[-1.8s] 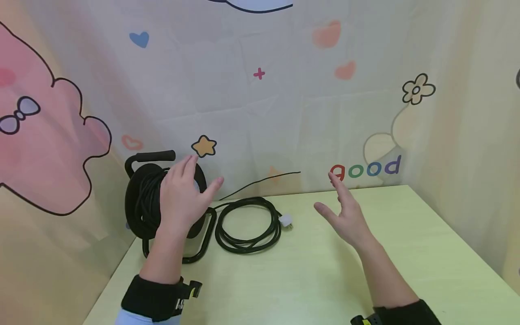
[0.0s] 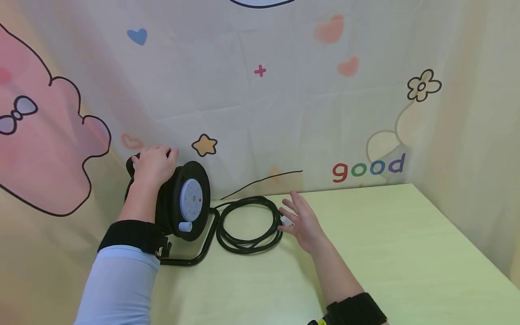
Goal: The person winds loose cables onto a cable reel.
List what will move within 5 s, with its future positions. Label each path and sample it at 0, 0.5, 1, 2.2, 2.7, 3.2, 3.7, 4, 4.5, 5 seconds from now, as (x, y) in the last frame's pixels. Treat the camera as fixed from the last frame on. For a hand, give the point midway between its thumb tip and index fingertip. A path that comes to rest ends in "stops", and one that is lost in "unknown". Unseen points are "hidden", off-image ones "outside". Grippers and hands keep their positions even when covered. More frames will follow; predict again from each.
black cable reel: (175, 204) (180, 211) (183, 217) (184, 222) (190, 223) (194, 224) stops
coiled black cable with white plug: (249, 226) (257, 230) (264, 235) (268, 237) (273, 239) (280, 241) (285, 247) stops
left hand: (184, 150) (187, 155) (191, 163) (186, 166) (190, 166) (197, 167) (199, 167) (197, 165) (193, 163) (190, 165)
right hand: (293, 191) (290, 193) (288, 194) (289, 193) (283, 196) (274, 198) (272, 199) (274, 194) (258, 207) (257, 234)

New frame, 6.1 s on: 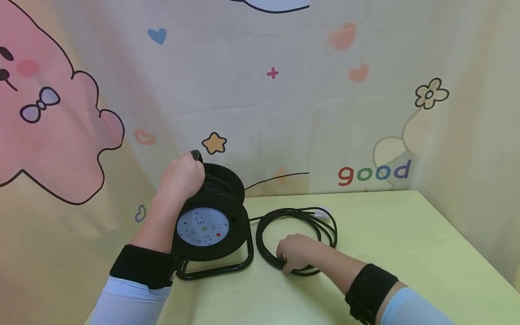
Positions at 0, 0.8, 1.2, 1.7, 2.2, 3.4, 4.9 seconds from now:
coiled black cable with white plug: (296, 240) (317, 238) (328, 237) (339, 235) (343, 238) stops
left hand: (202, 162) (202, 162) (201, 161) (201, 162) (199, 159) (179, 249) (182, 250)
right hand: (285, 261) (321, 262) (342, 262) (365, 258) (349, 238) (265, 220) (294, 221)

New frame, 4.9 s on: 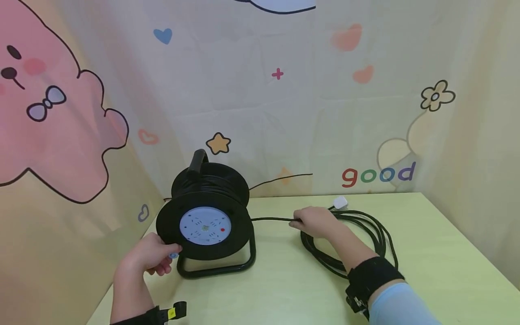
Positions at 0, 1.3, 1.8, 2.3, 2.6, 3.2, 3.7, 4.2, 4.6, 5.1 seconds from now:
coiled black cable with white plug: (348, 240) (339, 244) (336, 245) (333, 244) (331, 244) (330, 244) (332, 245) (335, 244) stops
left hand: (186, 250) (179, 241) (176, 224) (190, 209) (201, 204) (199, 204) stops
right hand: (298, 223) (312, 211) (292, 209) (273, 209) (264, 212) (271, 215) (288, 215) (317, 213) (322, 206) (318, 203)

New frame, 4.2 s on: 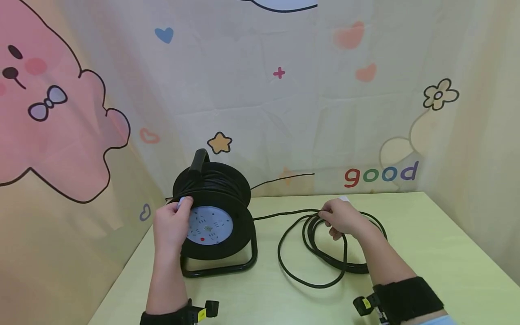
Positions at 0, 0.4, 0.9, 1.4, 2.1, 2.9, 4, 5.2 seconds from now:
coiled black cable with white plug: (337, 244) (340, 244) (340, 244) (341, 240) (343, 241) (344, 241) (344, 240) (347, 238)
left hand: (197, 205) (196, 206) (197, 206) (213, 205) (243, 216) (250, 225) (250, 227) (251, 229)
right hand: (319, 212) (324, 205) (320, 203) (307, 200) (283, 206) (269, 216) (312, 224) (335, 201)

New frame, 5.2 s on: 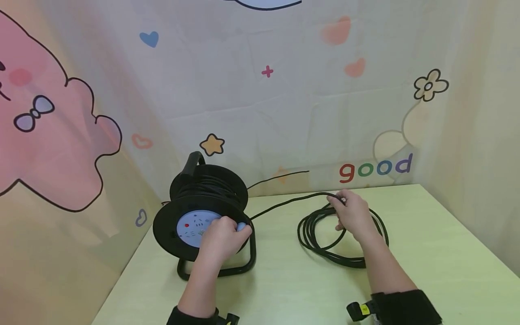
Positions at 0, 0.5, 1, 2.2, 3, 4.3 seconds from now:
coiled black cable with white plug: (342, 234) (358, 231) stops
left hand: (244, 230) (245, 231) (245, 231) (240, 254) (225, 262) (190, 259)
right hand: (329, 197) (335, 200) (335, 199) (304, 205) (286, 208) (261, 221)

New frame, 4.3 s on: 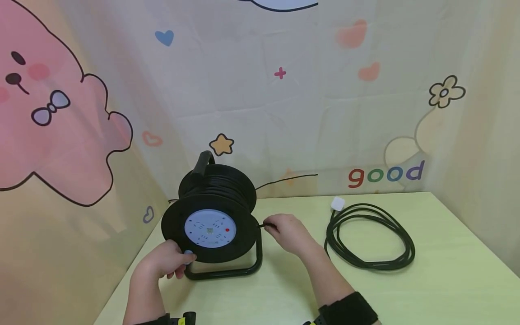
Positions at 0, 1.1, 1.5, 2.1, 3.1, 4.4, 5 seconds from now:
right hand: (269, 223) (318, 221) (330, 213) (346, 213) (347, 207) (322, 209) (305, 211)

